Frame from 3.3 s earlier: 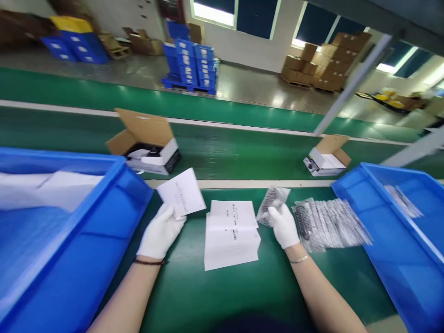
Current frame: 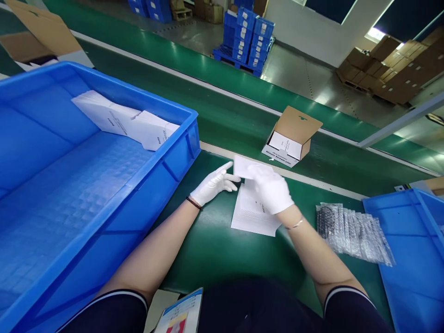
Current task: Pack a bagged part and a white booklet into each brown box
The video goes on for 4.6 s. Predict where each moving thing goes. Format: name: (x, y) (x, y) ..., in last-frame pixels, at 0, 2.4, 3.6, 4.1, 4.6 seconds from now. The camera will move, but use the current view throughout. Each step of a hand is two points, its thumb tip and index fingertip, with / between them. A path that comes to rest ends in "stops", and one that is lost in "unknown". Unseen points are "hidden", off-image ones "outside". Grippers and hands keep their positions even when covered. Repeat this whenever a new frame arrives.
white booklet: (251, 169) (235, 162) (236, 162) (239, 163) (232, 164)
left hand: (228, 171)/(237, 166) (225, 169)/(226, 163) (225, 173)/(227, 163) (225, 167)/(226, 160) (219, 170)/(221, 161)

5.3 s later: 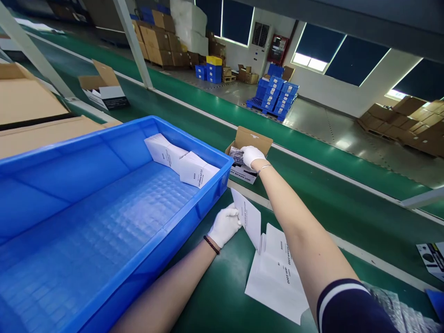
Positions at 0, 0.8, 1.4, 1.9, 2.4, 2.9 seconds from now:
white booklet: (247, 217) (257, 195) (273, 179) (289, 186) stops
part in bubble-wrap bag: (239, 157) (260, 172) hidden hidden hidden hidden
left hand: (238, 214)/(243, 206) (244, 205)/(244, 192) (241, 204)/(244, 197) (242, 206)/(247, 200) stops
right hand: (243, 158)/(241, 156) (251, 203)/(245, 191) (266, 193)/(268, 178) (282, 263)/(277, 238) (286, 272)/(278, 241) (291, 259)/(280, 244)

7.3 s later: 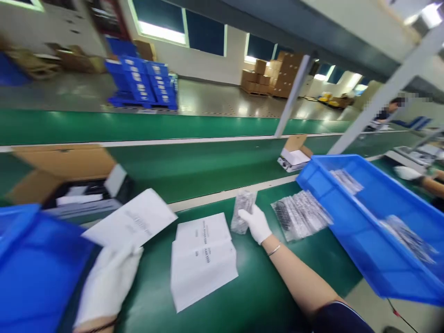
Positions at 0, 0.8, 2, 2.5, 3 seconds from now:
white booklet: (132, 224) (102, 244) (158, 183) (170, 182) (170, 182)
part in bubble-wrap bag: (243, 211) (91, 176) hidden hidden hidden
left hand: (144, 248)/(138, 253) (104, 259)/(105, 239) (108, 247)/(116, 231) (111, 248)/(120, 231) (112, 250)/(121, 233)
right hand: (236, 210)/(237, 204) (111, 171)/(105, 170) (152, 193)/(153, 177) (198, 253)/(186, 233) (187, 251)/(184, 239)

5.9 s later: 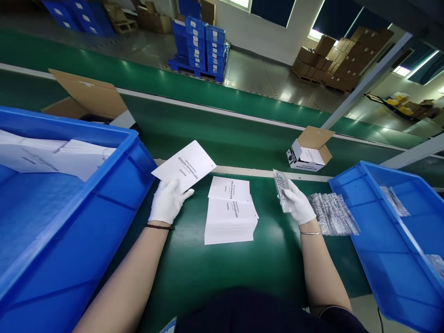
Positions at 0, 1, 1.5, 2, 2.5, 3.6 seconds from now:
white booklet: (185, 167) (191, 172) (190, 184) (187, 188) (187, 179) (215, 144)
part in bubble-wrap bag: (283, 191) (255, 177) (242, 170) (205, 153) (168, 137) hidden
left hand: (179, 178)/(173, 168) (180, 180)/(176, 172) (176, 178)/(178, 171) (169, 178)/(170, 170) (164, 175)/(159, 168) (168, 174)/(172, 168)

